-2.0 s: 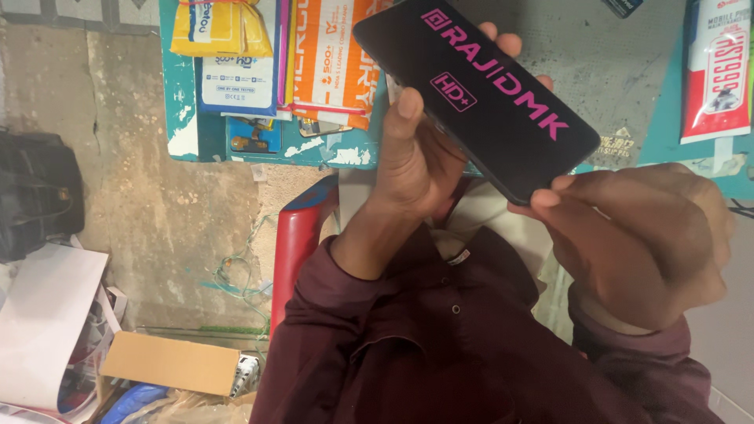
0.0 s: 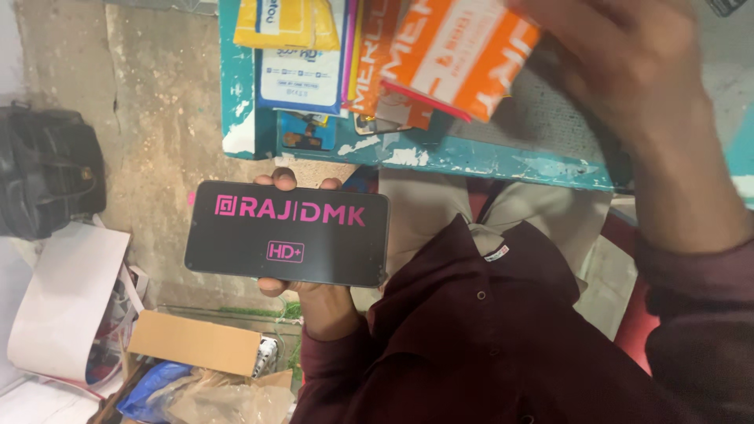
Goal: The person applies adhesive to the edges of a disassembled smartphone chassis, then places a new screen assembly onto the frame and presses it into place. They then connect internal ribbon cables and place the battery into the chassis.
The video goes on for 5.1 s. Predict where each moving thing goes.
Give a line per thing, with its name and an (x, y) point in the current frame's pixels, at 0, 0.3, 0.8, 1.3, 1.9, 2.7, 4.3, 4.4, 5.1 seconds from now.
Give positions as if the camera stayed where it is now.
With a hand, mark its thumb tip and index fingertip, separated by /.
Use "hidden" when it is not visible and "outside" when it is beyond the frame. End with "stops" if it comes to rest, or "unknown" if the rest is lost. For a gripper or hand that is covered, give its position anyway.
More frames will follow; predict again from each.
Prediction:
black smartphone chassis with screen: (286, 233) (343, 219) (586, 134) (691, 99) (656, 81) (654, 70) (670, 60) stops
orange and white Mercury pouch: (465, 41) (666, 80) (668, 84) (668, 84) (668, 84) (661, 73) (678, 64) stops
left hand: (272, 289)/(269, 187) (324, 271)/(327, 164) (589, 146)/(576, 108) (683, 120)/(651, 107) (635, 164)/(620, 121) (581, 121)/(582, 76) unknown
right hand: (593, 24)/(581, 2) (667, 138)/(664, 106) (659, 193)/(718, 138) outside outside (712, 130)/outside outside outside outside

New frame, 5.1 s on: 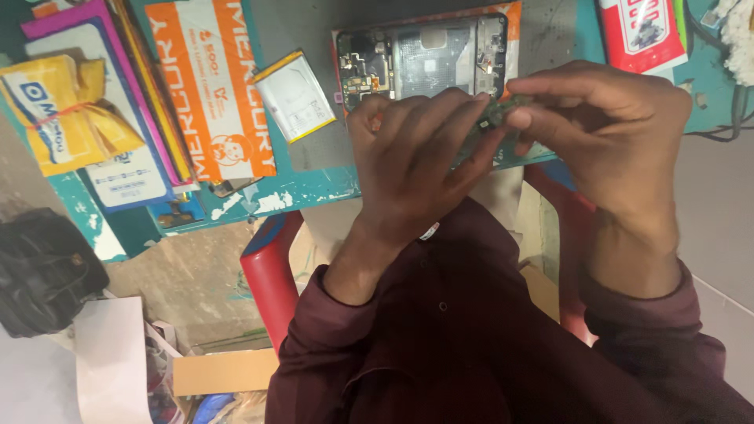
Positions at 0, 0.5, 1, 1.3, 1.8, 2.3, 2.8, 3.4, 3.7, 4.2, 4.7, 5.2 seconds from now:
small green circuit board: (504, 112) (507, 84) (486, 78) (487, 77) (483, 75) (483, 69) (478, 68) (477, 67) (475, 73) (473, 75) stops
left hand: (491, 129)/(478, 100) (461, 133)/(459, 103) (454, 125)/(447, 94) (442, 101)/(456, 72) (443, 82)/(462, 59) (442, 85)/(457, 65) (439, 83)/(455, 61) (441, 80)/(449, 64) (441, 80)/(450, 62) (439, 82)/(450, 57) (439, 123)/(439, 87) (431, 118)/(450, 88)
right hand: (517, 110)/(518, 80) (522, 68)/(523, 56) (503, 57)/(497, 50) (504, 58)/(495, 43) (499, 54)/(497, 39) (500, 46)/(496, 41) (495, 36)/(494, 33) (489, 39)/(490, 34) (492, 53)/(489, 51) (505, 70)/(498, 59) (501, 99)/(489, 85) (491, 101)/(481, 80)

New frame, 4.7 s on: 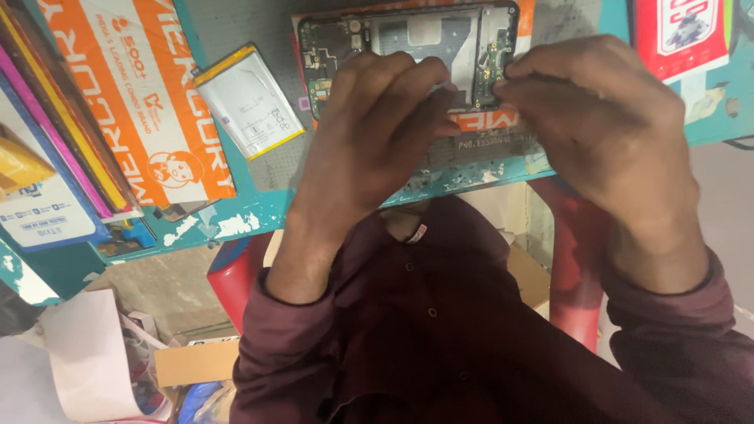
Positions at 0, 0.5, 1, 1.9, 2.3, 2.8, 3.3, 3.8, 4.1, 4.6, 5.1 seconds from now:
small green circuit board: (495, 68) (490, 68) (492, 67) (490, 77) (488, 81) (493, 72) (505, 80) (524, 61) (512, 65) (503, 67) (493, 75)
left hand: (445, 134)/(448, 92) (434, 124)/(462, 89) (438, 122)/(469, 89) (457, 89)/(479, 43) (461, 89)/(476, 48) (456, 88)/(463, 62) (452, 88)/(471, 61) (458, 75)/(479, 56) (457, 75)/(474, 58) (452, 73)/(474, 57) (444, 71)/(476, 48)
right hand: (527, 104)/(514, 90) (516, 109)/(507, 87) (507, 104)/(511, 77) (499, 109)/(531, 49) (494, 104)/(550, 50) (507, 103)/(519, 76) (518, 92)/(534, 71) (554, 40)/(566, 24) (541, 45)/(547, 35) (525, 46)/(528, 33) (517, 54)/(516, 50)

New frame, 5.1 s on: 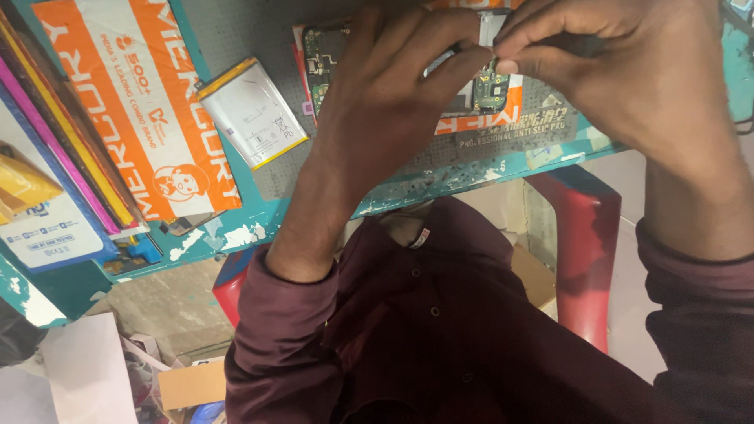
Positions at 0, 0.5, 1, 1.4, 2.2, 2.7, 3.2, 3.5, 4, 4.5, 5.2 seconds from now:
left hand: (444, 76)/(475, 53) (465, 114)/(471, 80) (473, 135)/(470, 96) (446, 116)/(468, 76) (459, 131)/(465, 105) (454, 119)/(465, 101) (449, 124)/(467, 104) (452, 123)/(457, 88) (435, 102)/(429, 86) (442, 115)/(455, 85) (451, 122)/(459, 93)
right hand: (514, 57)/(513, 53) (508, 69)/(518, 53) (499, 116)/(508, 64) (500, 114)/(509, 70) (519, 110)/(507, 85) (534, 71)/(525, 70) (518, 95)/(514, 82) (495, 122)/(497, 94) (490, 98)/(481, 96) (486, 105)/(477, 99) (492, 126)/(499, 72)

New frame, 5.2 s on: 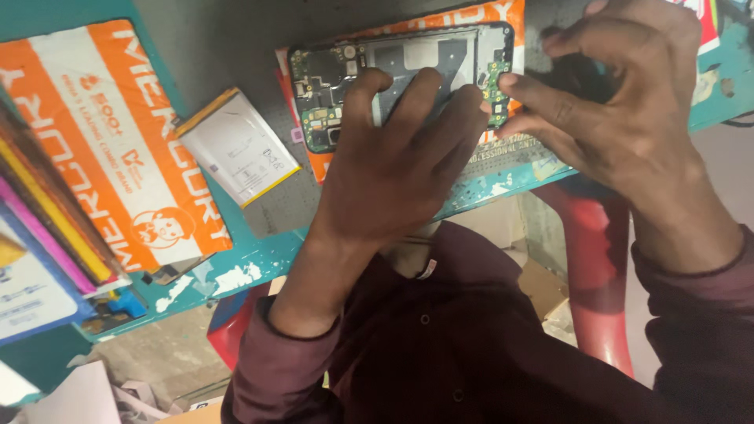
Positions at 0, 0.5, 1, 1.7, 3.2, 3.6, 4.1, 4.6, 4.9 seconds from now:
small green circuit board: (497, 92) (492, 90) (493, 85) (491, 59) stops
left hand: (460, 137)/(468, 108) (457, 136)/(470, 105) (457, 131)/(457, 102) (448, 133)/(453, 107) (428, 124)/(425, 106) (428, 132)/(424, 117) (428, 129)/(426, 108) (429, 123)/(428, 97) (438, 133)/(427, 115)
right hand: (500, 138)/(506, 84) (493, 138)/(503, 128) (495, 136)/(502, 128) (532, 123)/(507, 149) (565, 119)/(557, 106) (568, 143)/(557, 116) (552, 142)/(544, 96) (559, 138)/(550, 92) (558, 145)/(549, 107)

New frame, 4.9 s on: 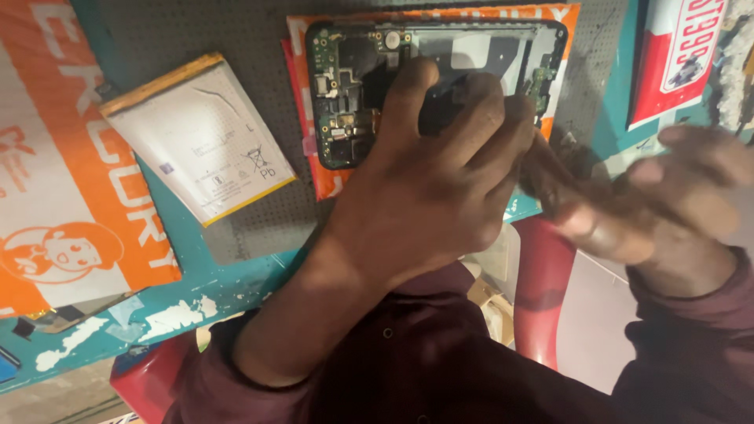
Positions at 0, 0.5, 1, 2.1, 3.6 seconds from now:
left hand: (498, 172)/(485, 149) (496, 164)/(499, 139) (511, 155)/(510, 131) (523, 155)/(522, 129) (514, 157)/(558, 121)
right hand: (573, 186)/(585, 152) (556, 156)/(572, 138) (540, 155)/(550, 150) (557, 146)/(547, 146) (547, 146)/(585, 78)

